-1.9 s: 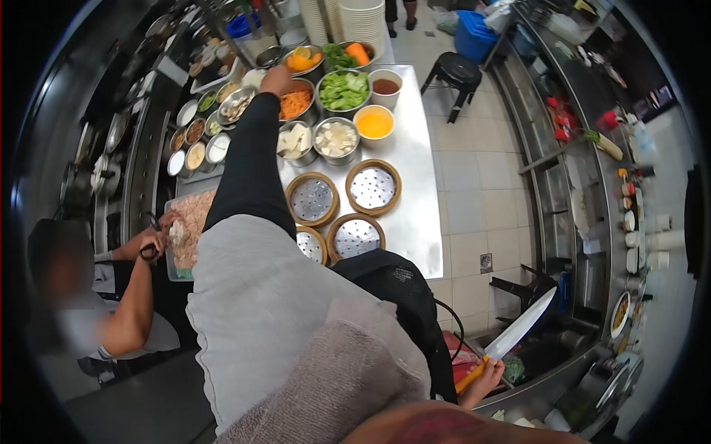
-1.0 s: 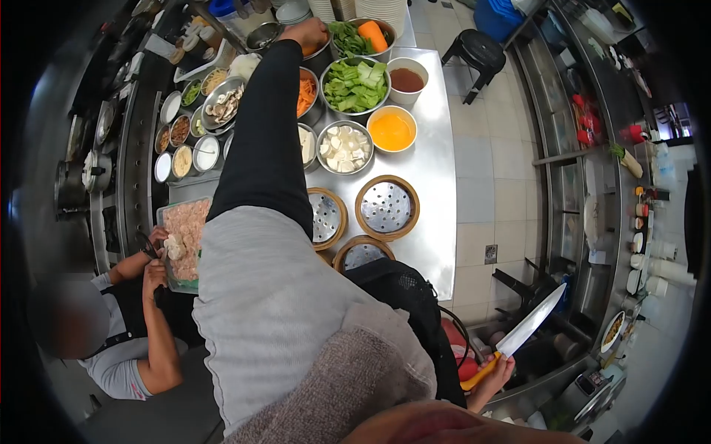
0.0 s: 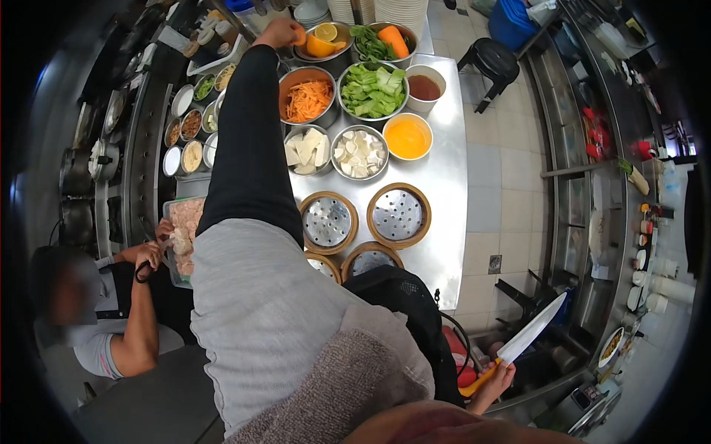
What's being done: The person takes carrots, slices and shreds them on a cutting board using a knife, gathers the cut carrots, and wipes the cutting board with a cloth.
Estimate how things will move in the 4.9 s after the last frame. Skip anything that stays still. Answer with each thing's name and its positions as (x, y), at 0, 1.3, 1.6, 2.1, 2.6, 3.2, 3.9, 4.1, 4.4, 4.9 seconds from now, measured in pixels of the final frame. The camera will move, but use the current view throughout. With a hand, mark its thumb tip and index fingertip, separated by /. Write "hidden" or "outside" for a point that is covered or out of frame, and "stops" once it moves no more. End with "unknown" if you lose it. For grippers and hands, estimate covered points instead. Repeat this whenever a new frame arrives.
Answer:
chef's knife with yellow handle: (517, 344) (515, 339) (515, 335) (514, 335) (511, 335) (514, 341) outside outside outside outside
flat carrot piece: (300, 37) (289, 29) hidden hidden hidden hidden (424, 440) (418, 437) stops
left hand: (299, 36)/(301, 29) (295, 26)/(300, 23) (310, 24)/(301, 32) (318, 51)/(312, 42) (316, 50)/(313, 40) (331, 16)/(324, 20) (421, 442)/(424, 440) (415, 439)/(418, 436) (420, 437)/(425, 436) (418, 442)/(419, 441)
right hand: (506, 362)/(506, 360) (505, 357)/(505, 355) (504, 355)/(505, 353) (501, 356)/(502, 353) (501, 355)/(501, 353) (501, 360)/(501, 358) outside outside outside outside

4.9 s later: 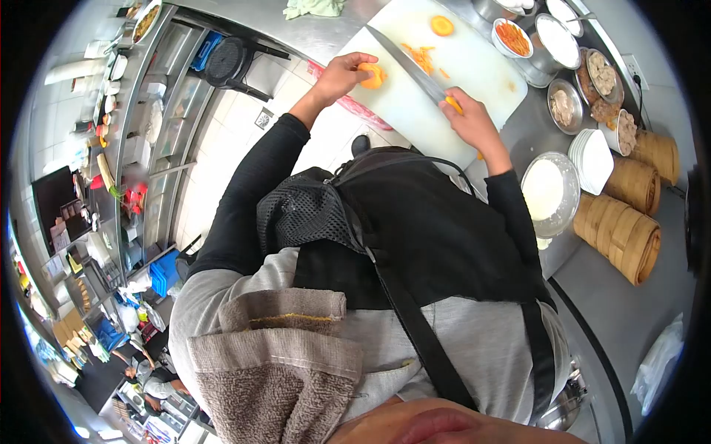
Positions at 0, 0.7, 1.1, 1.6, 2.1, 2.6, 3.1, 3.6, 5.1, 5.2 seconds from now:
chef's knife with yellow handle: (425, 83) (388, 77) (383, 71) (373, 70) (374, 72) (370, 73) (364, 70) (364, 75) (486, 138) (488, 140)
handful of shredded carrot: hidden hidden hidden hidden (375, 66) (375, 66) (375, 66) (375, 66) (425, 59) (433, 57)
left hand: (371, 74)/(377, 64) (367, 80)/(370, 71) (365, 84)/(368, 75) (366, 82)/(367, 73) (363, 84)/(365, 76) (362, 84)/(362, 78) (363, 85)/(360, 79) (359, 88)/(358, 82) (432, 83)/(428, 41) (445, 81)/(442, 53)
right hand: (444, 104)/(447, 95) (402, 90)/(403, 86) (402, 87)/(403, 85) (395, 85)/(396, 80) (392, 85)/(392, 80) (388, 86)/(389, 80) (386, 88)/(386, 82) (385, 93)/(387, 85) (494, 168)/(495, 166) (492, 167)/(492, 166)

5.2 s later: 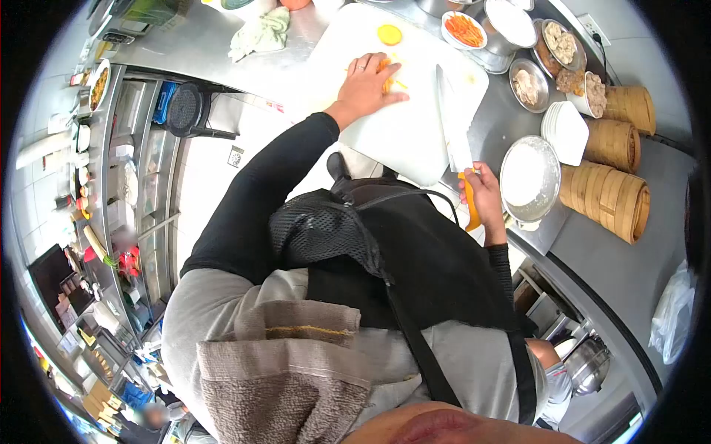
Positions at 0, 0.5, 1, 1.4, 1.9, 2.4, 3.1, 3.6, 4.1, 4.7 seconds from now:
chef's knife with yellow handle: (458, 144) (464, 135) (332, 134) (243, 234) (230, 261) (379, 132) (439, 152) (420, 134) (422, 151) (394, 171)
handful of shredded carrot: (387, 73) (345, 63) (228, 271) (270, 420) hidden hidden hidden hidden hidden hidden
small bunch of carrot shreds: hidden (357, 90) (357, 90) (357, 90) (357, 90) (357, 90) (357, 90) (357, 90) (357, 90) (337, 157)
left hand: (403, 95)/(394, 65) (353, 39)/(352, 47) (202, 256)/(215, 261) (263, 421)/(266, 418) (302, 410)/(305, 410) (209, 378)/(202, 369) (327, 139)/(356, 148) (334, 138)/(358, 147) stops
right hand: (467, 170)/(467, 168) (471, 157)/(470, 152) (371, 143)/(367, 138) (258, 231)/(261, 225) (241, 260)/(241, 254) (403, 164)/(406, 146) (458, 187)/(458, 172) (446, 169)/(447, 153) (445, 181)/(443, 165) (432, 190)/(426, 174)

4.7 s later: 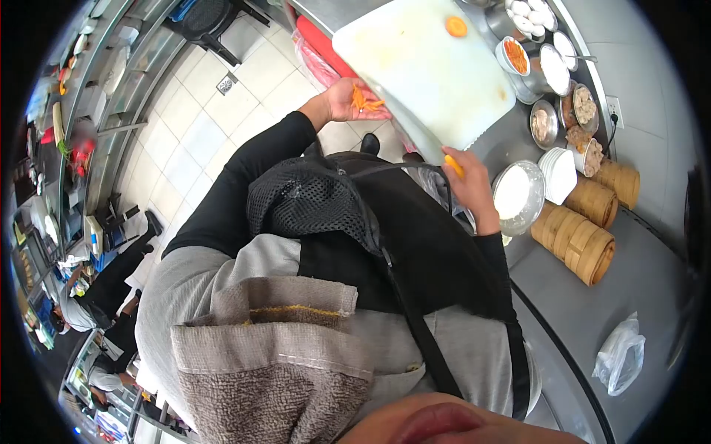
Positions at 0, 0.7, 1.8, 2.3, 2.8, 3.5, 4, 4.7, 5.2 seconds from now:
chef's knife with yellow handle: (420, 133) (371, 126) (191, 216) (140, 193) (151, 227) (491, 83) (498, 113) (422, 58) (450, 86)
round carrot chunk: (457, 27) (457, 27) (457, 27) (457, 27) (457, 27) (457, 27) (452, 25) (408, 56) (412, 62)
small bunch of carrot shreds: (364, 101) (286, 140) hidden hidden hidden hidden hidden hidden hidden
left hand: (369, 83)/(389, 101) (287, 112)/(298, 110) (213, 359)/(209, 359) (179, 375)/(182, 371) (140, 230)/(145, 219) (337, 68)/(352, 48) (456, 33)/(457, 22) (411, 55)/(410, 45) (413, 61)/(413, 56)
right hand: (448, 164)/(448, 148) (413, 140)/(400, 138) (207, 217)/(206, 210) (167, 205)/(159, 181) (179, 238)/(167, 213) (483, 106)/(482, 102) (492, 138)/(489, 133) (427, 75)/(430, 73) (467, 120)/(467, 112)

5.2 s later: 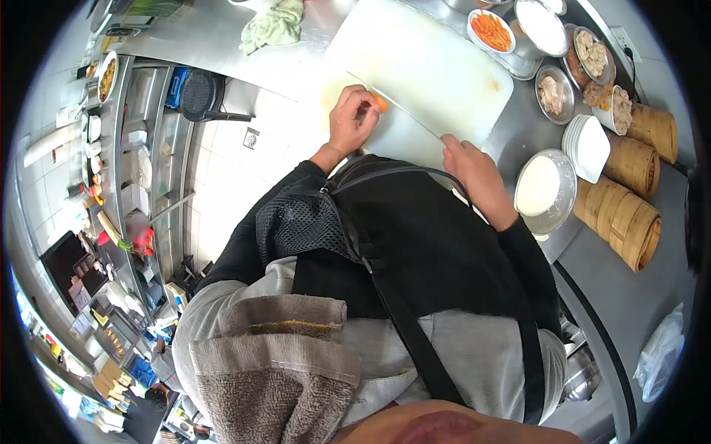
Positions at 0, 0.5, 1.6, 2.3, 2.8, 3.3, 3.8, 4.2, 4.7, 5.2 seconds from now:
chef's knife with yellow handle: (420, 122) (434, 146) (406, 123) (415, 129) (430, 139) (424, 131) (388, 110) (433, 140) (414, 127) (391, 107)
right hand: (449, 155)/(447, 144) (463, 182)/(463, 168) (430, 153)/(430, 144) (440, 163)/(439, 150) (459, 171)/(459, 159) (452, 163)/(452, 150) (408, 135)/(410, 126) (463, 172)/(466, 163) (433, 158)/(431, 148) (413, 132)/(415, 125)

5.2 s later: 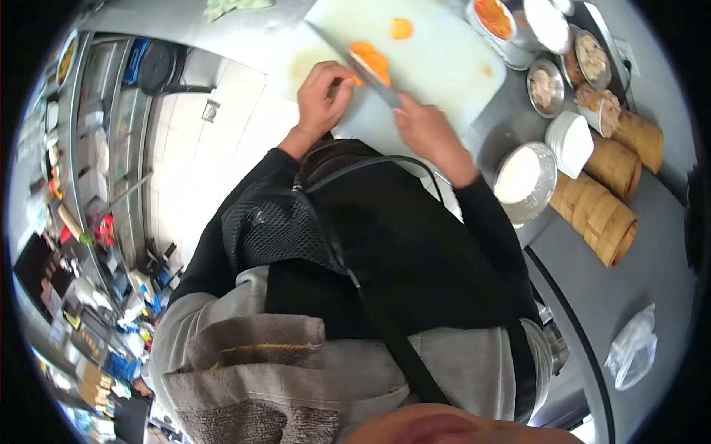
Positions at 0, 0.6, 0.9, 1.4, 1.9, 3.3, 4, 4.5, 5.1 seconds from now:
chef's knife with yellow handle: (375, 84) (419, 125) (416, 116) (426, 106) (389, 101) (355, 121) (353, 140) (375, 159) (369, 145)
round carrot chunk: (355, 81) (358, 79) (358, 75) (355, 65) (324, 72) (322, 71) (324, 72) (310, 59) (311, 62)
left hand: (351, 79)/(349, 75) (355, 79)/(351, 77) (354, 76)/(350, 71) (353, 72)/(353, 50) (326, 78)/(321, 65) (316, 76)/(312, 71) (316, 75)/(313, 69) (307, 67)/(310, 59) (329, 102)/(326, 96)
right hand: (399, 114)/(400, 106) (451, 161)/(455, 153) (448, 150)/(452, 141) (446, 133)/(456, 135) (409, 126)/(417, 126) (363, 140)/(372, 113) (365, 161)/(368, 133) (388, 181)/(390, 153) (382, 161)/(385, 135)

